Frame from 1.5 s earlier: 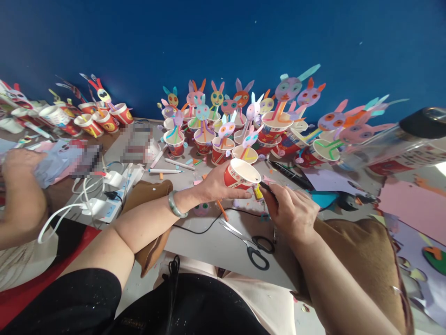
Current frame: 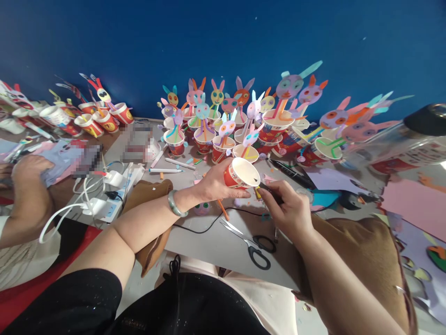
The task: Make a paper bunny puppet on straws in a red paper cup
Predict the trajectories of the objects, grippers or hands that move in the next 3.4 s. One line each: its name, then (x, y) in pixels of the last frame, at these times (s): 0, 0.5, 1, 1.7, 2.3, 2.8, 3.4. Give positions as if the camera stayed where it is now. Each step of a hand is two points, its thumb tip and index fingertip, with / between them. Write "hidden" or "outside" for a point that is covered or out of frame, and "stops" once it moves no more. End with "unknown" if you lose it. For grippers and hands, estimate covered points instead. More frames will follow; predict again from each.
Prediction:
red paper cup: (241, 174) (241, 174) (241, 174) (241, 174) (240, 173) (243, 177) (249, 186)
small black-handled pointed tool: (268, 190) (267, 190) (267, 189) (265, 187) (264, 186) (278, 187) (280, 184)
left hand: (254, 198)/(245, 169) (254, 197)/(245, 168) (252, 197)/(243, 167) (253, 190)/(237, 166) (252, 179)/(238, 166) (245, 169)/(242, 166) (246, 167)/(249, 167)
right hand: (258, 189)/(264, 194) (257, 189)/(264, 195) (257, 188)/(265, 192) (259, 187)/(264, 194) (261, 187)/(264, 195) (263, 187)/(270, 187) (268, 185)/(266, 192)

